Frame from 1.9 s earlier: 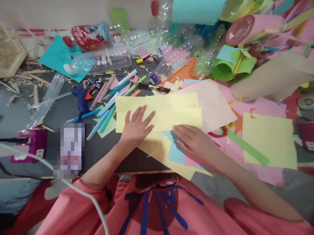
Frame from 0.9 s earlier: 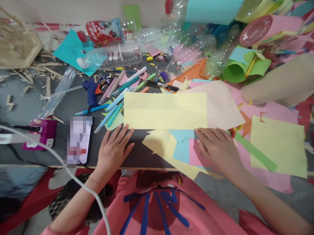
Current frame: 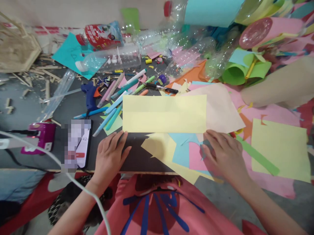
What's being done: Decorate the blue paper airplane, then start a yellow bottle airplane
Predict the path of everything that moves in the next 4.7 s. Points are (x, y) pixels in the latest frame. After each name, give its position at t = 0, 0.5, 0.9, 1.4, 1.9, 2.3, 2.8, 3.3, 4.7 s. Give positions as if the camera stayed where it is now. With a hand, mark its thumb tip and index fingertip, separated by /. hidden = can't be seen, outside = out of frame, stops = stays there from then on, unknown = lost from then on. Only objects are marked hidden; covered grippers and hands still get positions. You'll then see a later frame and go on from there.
large yellow paper sheet: (165, 114) (167, 114) (174, 110) (170, 94) (160, 91) (170, 106) (187, 101) (181, 86) (145, 72)
red and yellow scissors: (229, 137) (229, 137) (229, 137) (229, 137) (229, 137) (229, 137) (229, 137) (229, 137) (216, 119)
left hand: (128, 145)/(128, 133) (129, 143)/(131, 133) (128, 144)/(132, 133) (154, 111)/(156, 102) (146, 108)/(147, 97) (152, 110)/(145, 91) (174, 136)/(163, 101) unknown
right hand: (203, 143)/(201, 135) (213, 128)/(206, 121) (202, 121)/(201, 117) (181, 140)/(171, 139) (196, 97)/(177, 103) (179, 106)/(173, 112) (186, 118)/(174, 124) (202, 101)/(193, 101) (220, 126)/(219, 111)

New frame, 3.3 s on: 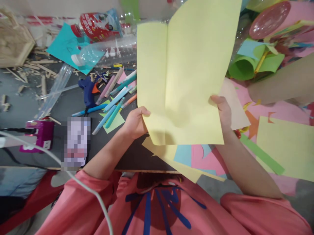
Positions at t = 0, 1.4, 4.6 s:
large yellow paper sheet: (184, 82) (145, 66) (146, 50)
red and yellow scissors: (238, 133) (221, 117) (198, 144)
right hand: (207, 98)/(196, 97) (224, 124)/(223, 108) (200, 147)/(180, 146)

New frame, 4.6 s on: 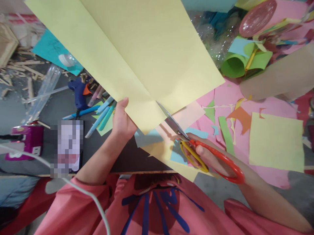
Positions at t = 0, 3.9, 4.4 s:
large yellow paper sheet: (137, 49) (163, 77) (161, 77)
left hand: (126, 96)/(132, 86) (145, 108)/(154, 103) (143, 108)/(151, 102)

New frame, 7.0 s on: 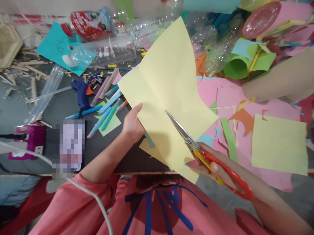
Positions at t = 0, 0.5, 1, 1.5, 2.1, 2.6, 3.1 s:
large yellow paper sheet: (169, 95) (172, 91) (171, 95) (170, 104) (173, 108) (174, 105) (174, 108)
red and yellow scissors: (199, 150) (196, 147) (193, 146) (193, 147) (196, 149) (191, 144) (190, 144)
left hand: (142, 103)/(149, 102) (147, 105)/(152, 104) (147, 105)/(153, 103) (144, 105)/(149, 104) (145, 105)/(152, 106) stops
right hand: (208, 164)/(186, 152) (199, 156)/(185, 152) (190, 152)/(185, 155) (187, 154)/(184, 154) (200, 159)/(184, 155) (191, 153)/(183, 153) (185, 151)/(182, 150)

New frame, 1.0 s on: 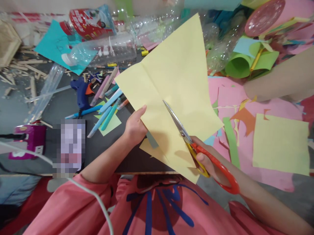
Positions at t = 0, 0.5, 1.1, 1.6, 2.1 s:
large yellow paper sheet: (172, 95) (170, 104) (174, 107) (175, 104) (174, 108)
right hand: (190, 152)/(186, 155) (188, 154)/(184, 154) (201, 159)/(185, 155) (192, 154)/(184, 152) (185, 151)/(182, 150)

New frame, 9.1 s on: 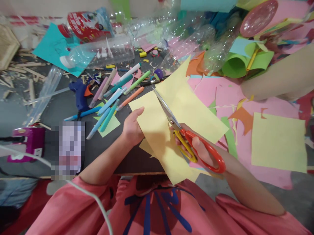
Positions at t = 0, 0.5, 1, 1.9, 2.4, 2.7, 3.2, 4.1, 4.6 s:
large yellow paper sheet: (181, 114) (181, 114) (182, 114) (181, 106) (181, 106) (181, 106) (184, 101) (212, 72) (194, 100)
narrow yellow paper strip: hidden hidden hidden (154, 132) (158, 132) (172, 153) stops
red and yellow scissors: hidden (181, 130) (181, 130) (213, 129) (230, 110) (223, 103) (235, 117) stops

